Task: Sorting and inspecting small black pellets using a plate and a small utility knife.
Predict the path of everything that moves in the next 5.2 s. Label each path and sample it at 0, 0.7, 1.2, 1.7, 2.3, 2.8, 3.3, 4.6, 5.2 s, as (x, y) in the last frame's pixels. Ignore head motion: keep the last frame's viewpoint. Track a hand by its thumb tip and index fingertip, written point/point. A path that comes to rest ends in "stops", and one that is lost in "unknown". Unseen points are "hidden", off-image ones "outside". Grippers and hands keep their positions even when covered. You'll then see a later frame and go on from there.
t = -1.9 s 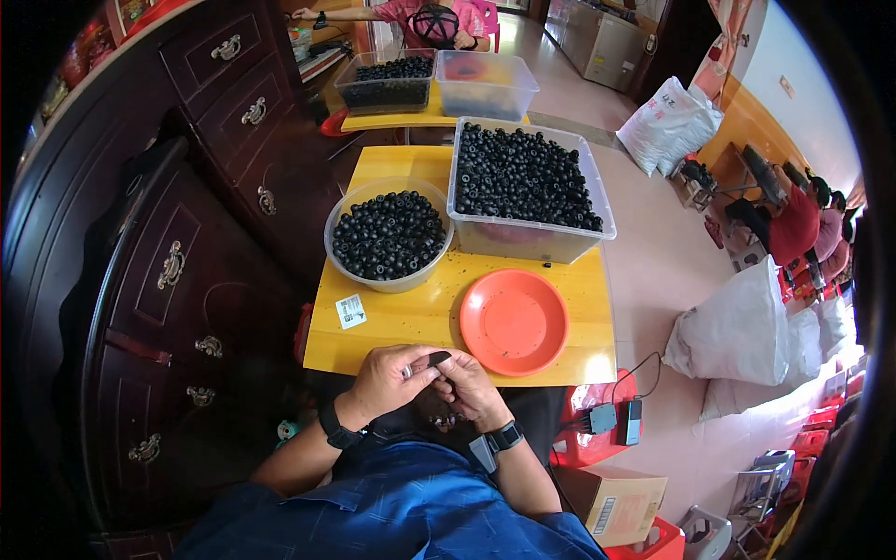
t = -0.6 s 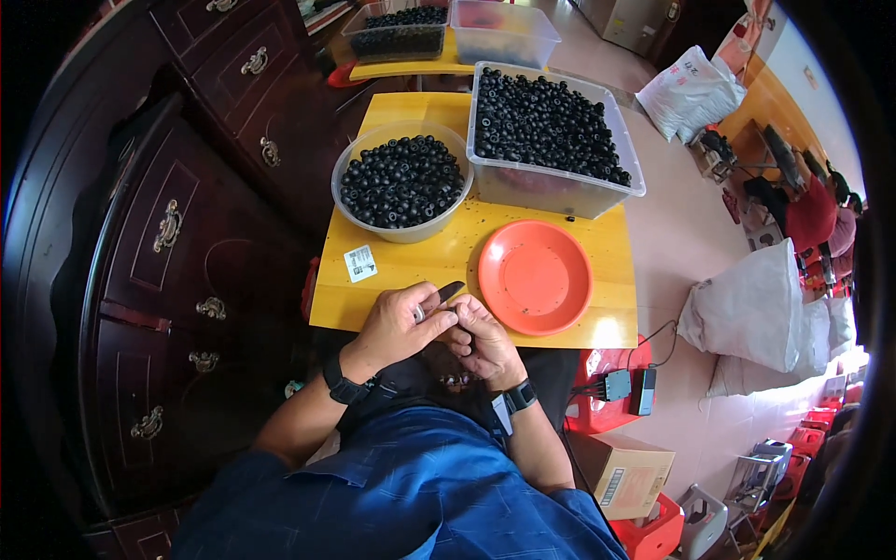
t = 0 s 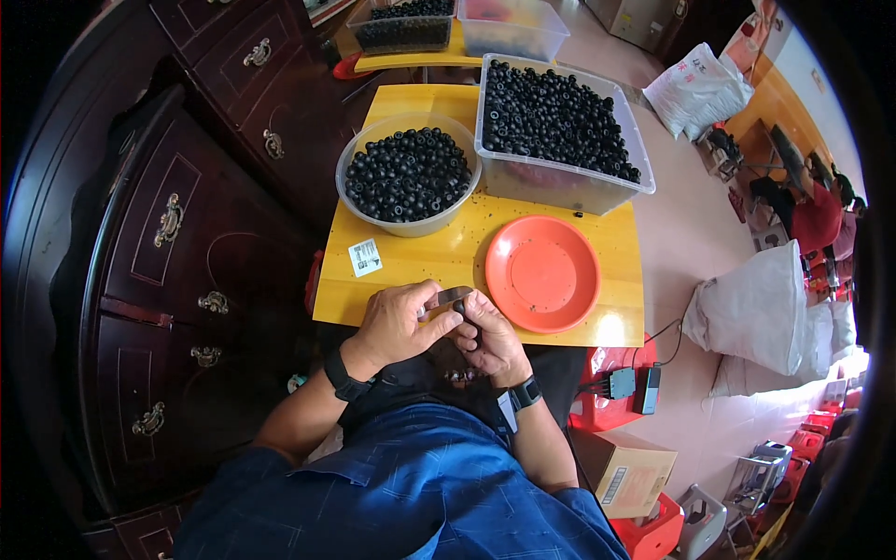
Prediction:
small utility knife: (442, 298) (445, 302) (440, 299) (429, 232) (468, 329) (460, 324) (463, 332) (432, 300) (444, 321)
small black pellet: hidden hidden hidden hidden (475, 311) (470, 310) (469, 306) (452, 299) hidden
left hand: (457, 316)/(435, 306) (460, 315)/(436, 306) (451, 311)/(438, 299) (438, 252)/(431, 235) (468, 340)/(469, 318) (459, 333)/(456, 319) (458, 333)/(467, 315) (453, 306)/(458, 292) (455, 309)/(459, 297)
right hand: (472, 298)/(467, 304) (467, 300)/(464, 305) (468, 297)/(465, 301) (472, 290)/(463, 296) (482, 283)/(472, 287) (477, 287)/(468, 288) (477, 282)/(467, 284) (465, 288)/(443, 296) (470, 291)/(454, 295)

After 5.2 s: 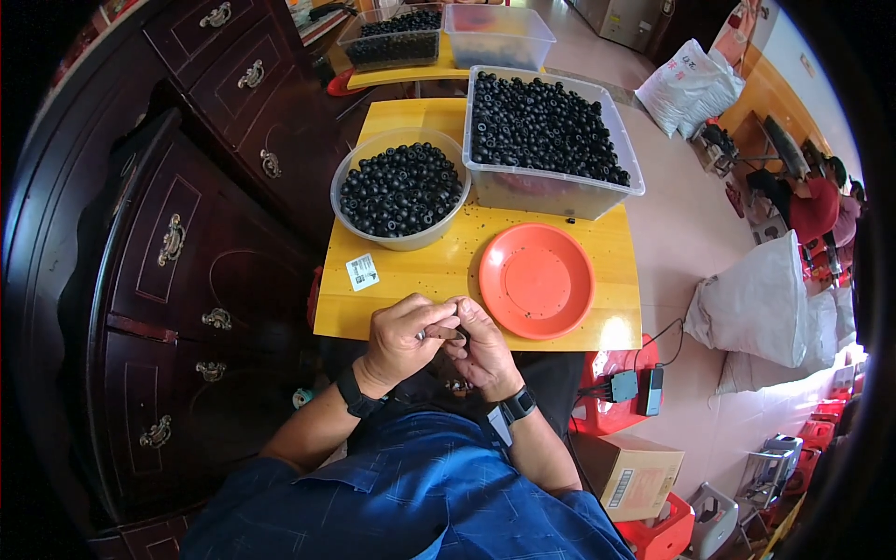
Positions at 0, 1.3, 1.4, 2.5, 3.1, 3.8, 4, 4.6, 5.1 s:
small utility knife: (440, 332) (440, 311) (439, 310) (431, 300) (440, 294) (455, 327) (447, 320) (432, 304) (438, 314)
left hand: (450, 319)/(453, 307) (453, 325)/(430, 318) (452, 325)/(430, 318) (444, 315)/(431, 318) (444, 314)/(431, 310) (458, 341)/(451, 324) (453, 330)/(448, 315) (444, 317)/(429, 317) (442, 321)/(449, 303)

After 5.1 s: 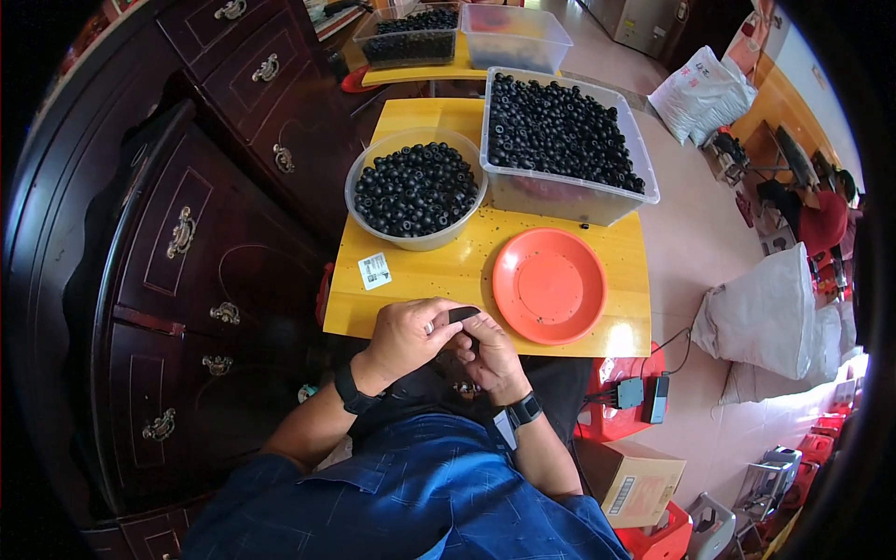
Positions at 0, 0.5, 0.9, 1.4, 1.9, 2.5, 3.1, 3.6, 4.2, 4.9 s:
small utility knife: (452, 316) (451, 318) (456, 335) (452, 309) (455, 314) (453, 310) (450, 311) (451, 311) (444, 300) (456, 305)
left hand: (456, 324)/(463, 305) (456, 325)/(461, 302) (457, 327)/(457, 320) (468, 327)/(444, 314) (471, 326)/(444, 321) (469, 326)/(442, 318) (469, 326)/(440, 318) (464, 324)/(439, 322) (456, 319)/(444, 322) (466, 321)/(445, 313)
right hand: (465, 315)/(458, 312) (473, 310)/(463, 302) (477, 312)/(467, 304) (475, 311)/(471, 316) (475, 312)/(471, 316) (474, 313)/(471, 318) (473, 313)/(470, 318) (474, 315)/(467, 313) (471, 315)/(463, 315) (483, 308)/(475, 310)

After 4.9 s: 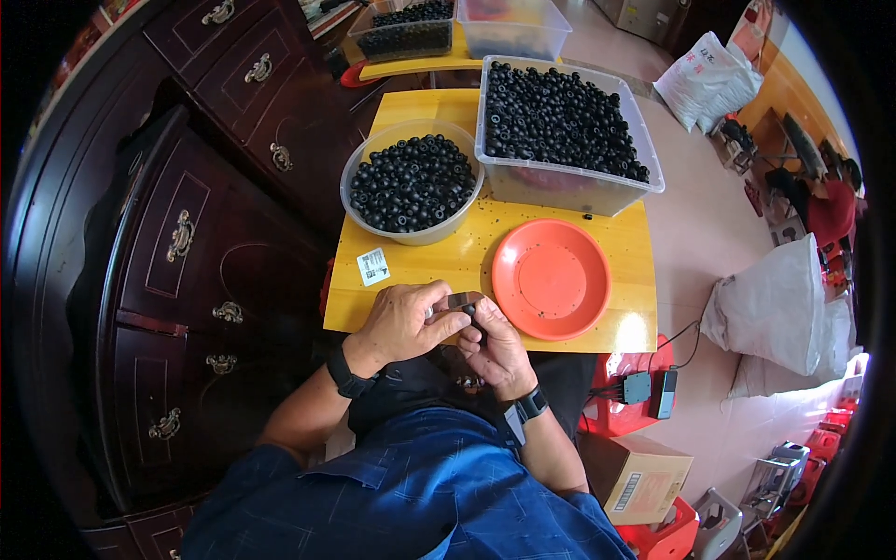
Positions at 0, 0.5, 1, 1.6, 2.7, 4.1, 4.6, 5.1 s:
left hand: (464, 317)/(443, 309) (471, 317)/(443, 309) (471, 318)/(440, 314) (456, 300)/(443, 295) (469, 321)/(465, 303) (474, 317)/(452, 304) (479, 315)/(453, 302) (481, 315)/(453, 312)

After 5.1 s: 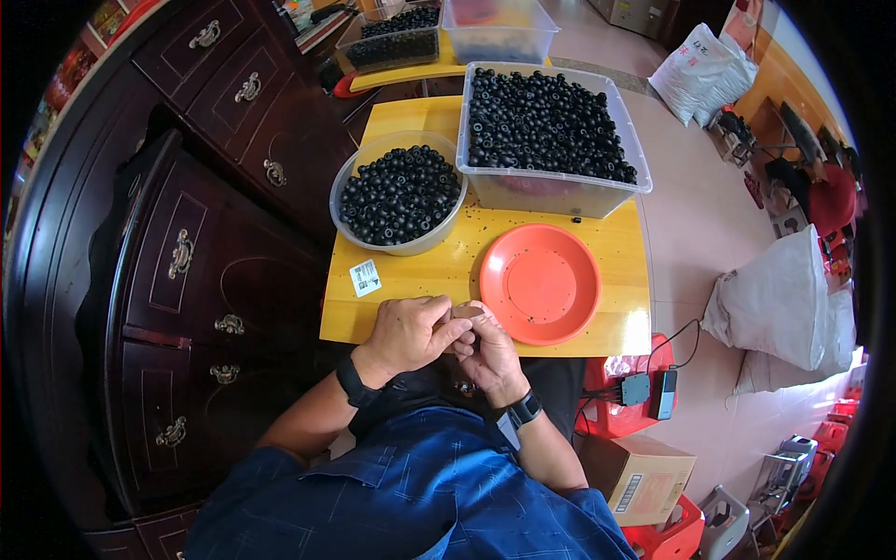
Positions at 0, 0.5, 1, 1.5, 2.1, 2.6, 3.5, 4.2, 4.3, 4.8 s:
small utility knife: (456, 312) (444, 303) (442, 294) (364, 203) (457, 325) (437, 309) (440, 306) stops
small black pellet: hidden hidden hidden (460, 332) (454, 322) (448, 314) stops
left hand: (468, 323)/(441, 320) (462, 317)/(455, 306) (459, 312)/(460, 310) (384, 211)/(371, 185) (451, 333)/(450, 316) (452, 324)/(453, 304) (452, 321)/(433, 317) (461, 327)/(432, 319) stops
right hand: (473, 309)/(470, 311) (473, 304)/(467, 311) (475, 305)/(470, 314) (474, 299)/(455, 300) (467, 303)/(445, 295) (459, 310)/(446, 306) (465, 308)/(461, 308) (466, 310)/(453, 308) (466, 309)/(453, 307) (465, 309)/(461, 312)

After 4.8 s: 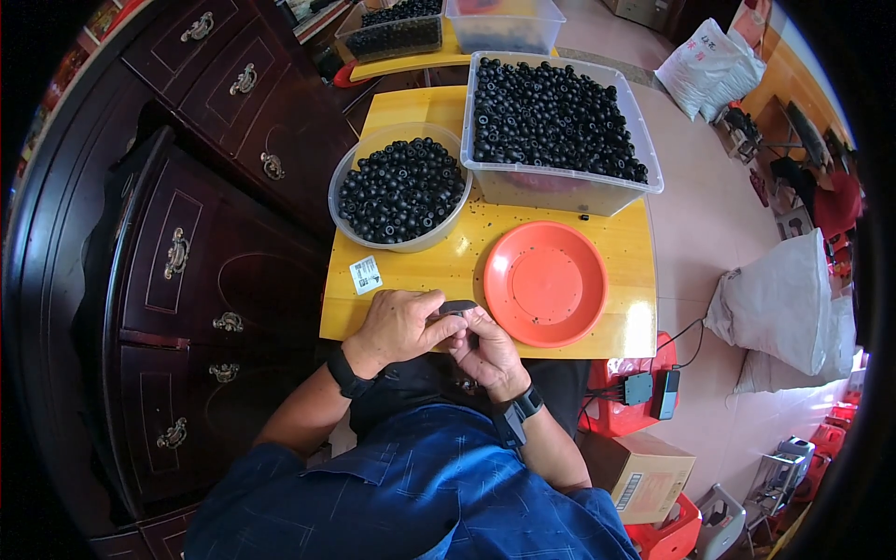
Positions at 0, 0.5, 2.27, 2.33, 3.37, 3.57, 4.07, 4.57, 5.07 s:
small utility knife: (448, 307) (442, 305) (469, 327) (470, 325) (431, 302) (439, 303) (444, 306) (447, 308) (438, 296)
small black pellet: (473, 340) (475, 340) hidden hidden (462, 304) (458, 308) (455, 314) (458, 313) (454, 307)
left hand: (466, 322)/(431, 320) (460, 325)/(432, 322) (475, 341)/(465, 327) (474, 339)/(464, 325) (450, 314)/(438, 307) (454, 321)/(430, 312) (460, 325)/(435, 316) (460, 323)/(433, 320) (453, 314)/(440, 313)
right hand: (469, 309)/(465, 311) (471, 308)/(466, 309) (483, 291)/(456, 290) (484, 292)/(456, 291) (479, 298)/(460, 299) (476, 296)/(461, 302) stops

